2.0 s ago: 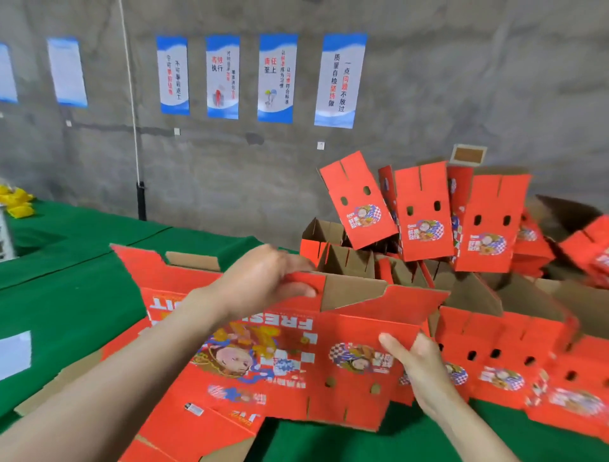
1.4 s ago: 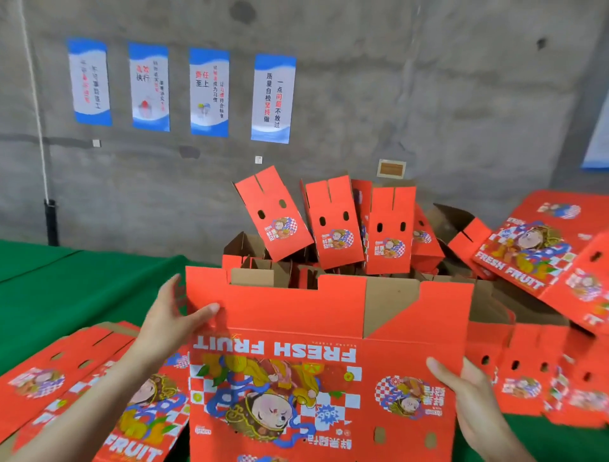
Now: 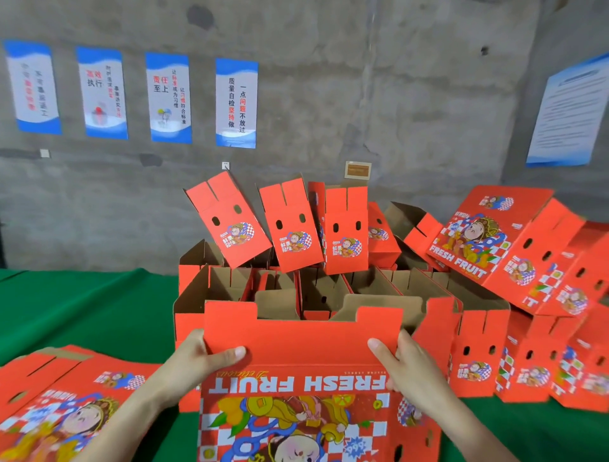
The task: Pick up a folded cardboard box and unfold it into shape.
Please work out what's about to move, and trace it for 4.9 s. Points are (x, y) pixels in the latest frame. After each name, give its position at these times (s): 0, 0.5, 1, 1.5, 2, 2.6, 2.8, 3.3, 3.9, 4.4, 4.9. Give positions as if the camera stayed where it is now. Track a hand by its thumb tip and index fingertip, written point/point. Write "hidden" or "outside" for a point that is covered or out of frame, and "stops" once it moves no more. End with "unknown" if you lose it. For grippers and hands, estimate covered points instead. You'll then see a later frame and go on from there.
red fresh fruit cardboard box: (309, 391) (324, 390) (331, 386) (326, 385) (323, 393) (312, 396) (312, 400) (310, 401) (307, 403) (314, 421) (308, 418)
left hand: (246, 352)/(247, 340) (261, 371)/(245, 370) (268, 362)/(242, 355) (272, 371)/(253, 353) (262, 351)/(259, 350) (229, 383)/(241, 326) (245, 371)/(268, 332) (278, 299)/(284, 316) (268, 350)/(273, 303) (280, 317)/(279, 350) (291, 374)/(286, 332)
right hand: (369, 339)/(379, 348) (393, 338)/(386, 328) (412, 345)/(408, 349) (405, 362)/(396, 377) (392, 372)/(424, 391) (373, 379)/(394, 333) (373, 375)/(391, 328) (374, 373)/(376, 327) (371, 385)/(359, 326) (377, 353)/(375, 365) (342, 360)/(335, 335)

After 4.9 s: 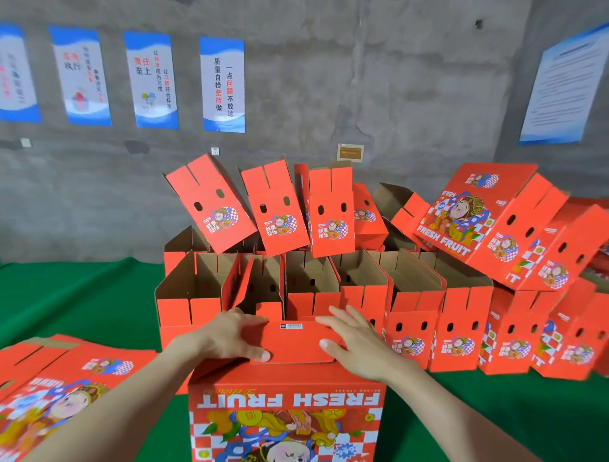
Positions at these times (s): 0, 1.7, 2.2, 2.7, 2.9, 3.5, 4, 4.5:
red fresh fruit cardboard box: (287, 395) (287, 426) (304, 429) (324, 433) (330, 417) (345, 374) (405, 249) (470, 214)
left hand: (270, 354)/(267, 314) (198, 346)/(213, 388) unknown
right hand: (320, 339)/(315, 316) (357, 371)/(356, 396) unknown

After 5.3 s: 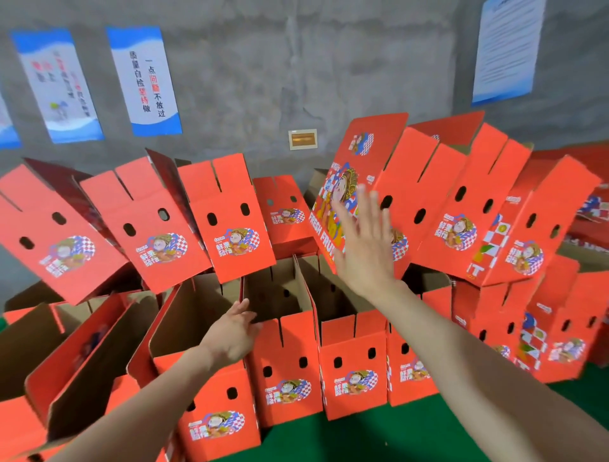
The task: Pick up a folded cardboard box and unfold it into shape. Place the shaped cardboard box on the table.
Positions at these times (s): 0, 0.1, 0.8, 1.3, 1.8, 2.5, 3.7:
red fresh fruit cardboard box: (385, 200) (386, 201) (392, 200) (344, 221) stops
left hand: (261, 317)/(257, 304) (259, 317)/(257, 306) (226, 335)/(229, 301) outside/(53, 424) outside outside unknown
right hand: (336, 247)/(335, 198) (319, 272)/(309, 231) (340, 265)/(337, 243) (145, 272)/(157, 254) outside outside outside

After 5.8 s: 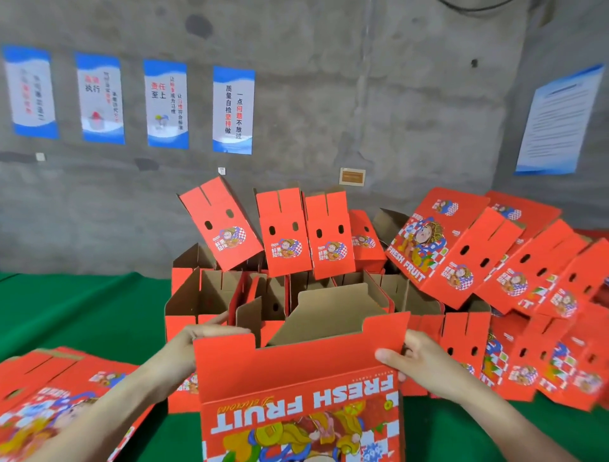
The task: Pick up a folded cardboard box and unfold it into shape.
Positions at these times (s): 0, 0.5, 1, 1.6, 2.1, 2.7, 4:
red fresh fruit cardboard box: hidden hidden (302, 402) (299, 402) (299, 404) (298, 409) (298, 422)

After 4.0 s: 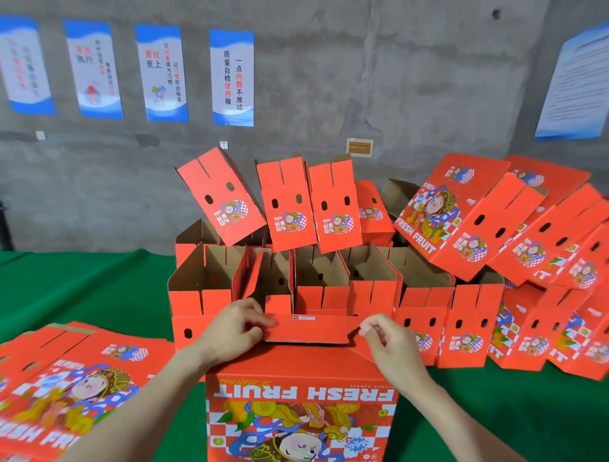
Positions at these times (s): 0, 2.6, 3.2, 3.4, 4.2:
red fresh fruit cardboard box: (303, 395) (310, 385) (330, 342) (370, 280) (432, 220)
left hand: (261, 323)/(278, 320) (205, 373)/(204, 377) (250, 334)/(240, 337) (308, 314)/(295, 262) (389, 249)/(393, 225)
right hand: (363, 327)/(357, 333) (424, 430)/(398, 328) (396, 427)/(415, 363) (389, 355)/(431, 322) (422, 253)/(435, 203)

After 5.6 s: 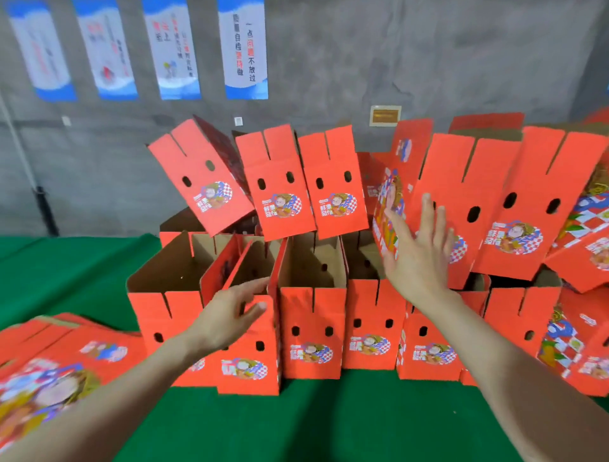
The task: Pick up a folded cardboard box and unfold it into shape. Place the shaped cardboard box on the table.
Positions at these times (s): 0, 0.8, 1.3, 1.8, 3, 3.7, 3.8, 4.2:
red fresh fruit cardboard box: (445, 205) hidden hidden hidden (412, 215) stops
red fresh fruit cardboard box: (52, 381) (52, 381) (19, 455) (22, 352) (278, 405) (290, 402) (291, 398) (320, 398)
left hand: (264, 305)/(271, 278) outside outside outside (109, 376)/(119, 342) (129, 375)/(150, 362) (122, 358)/(139, 370) (140, 389)/(163, 408)
right hand: (388, 252)/(390, 207) outside outside (29, 397)/(9, 381) (407, 363)/(436, 335) (341, 366)/(346, 382) (353, 352)/(368, 380) (405, 348)/(376, 348)

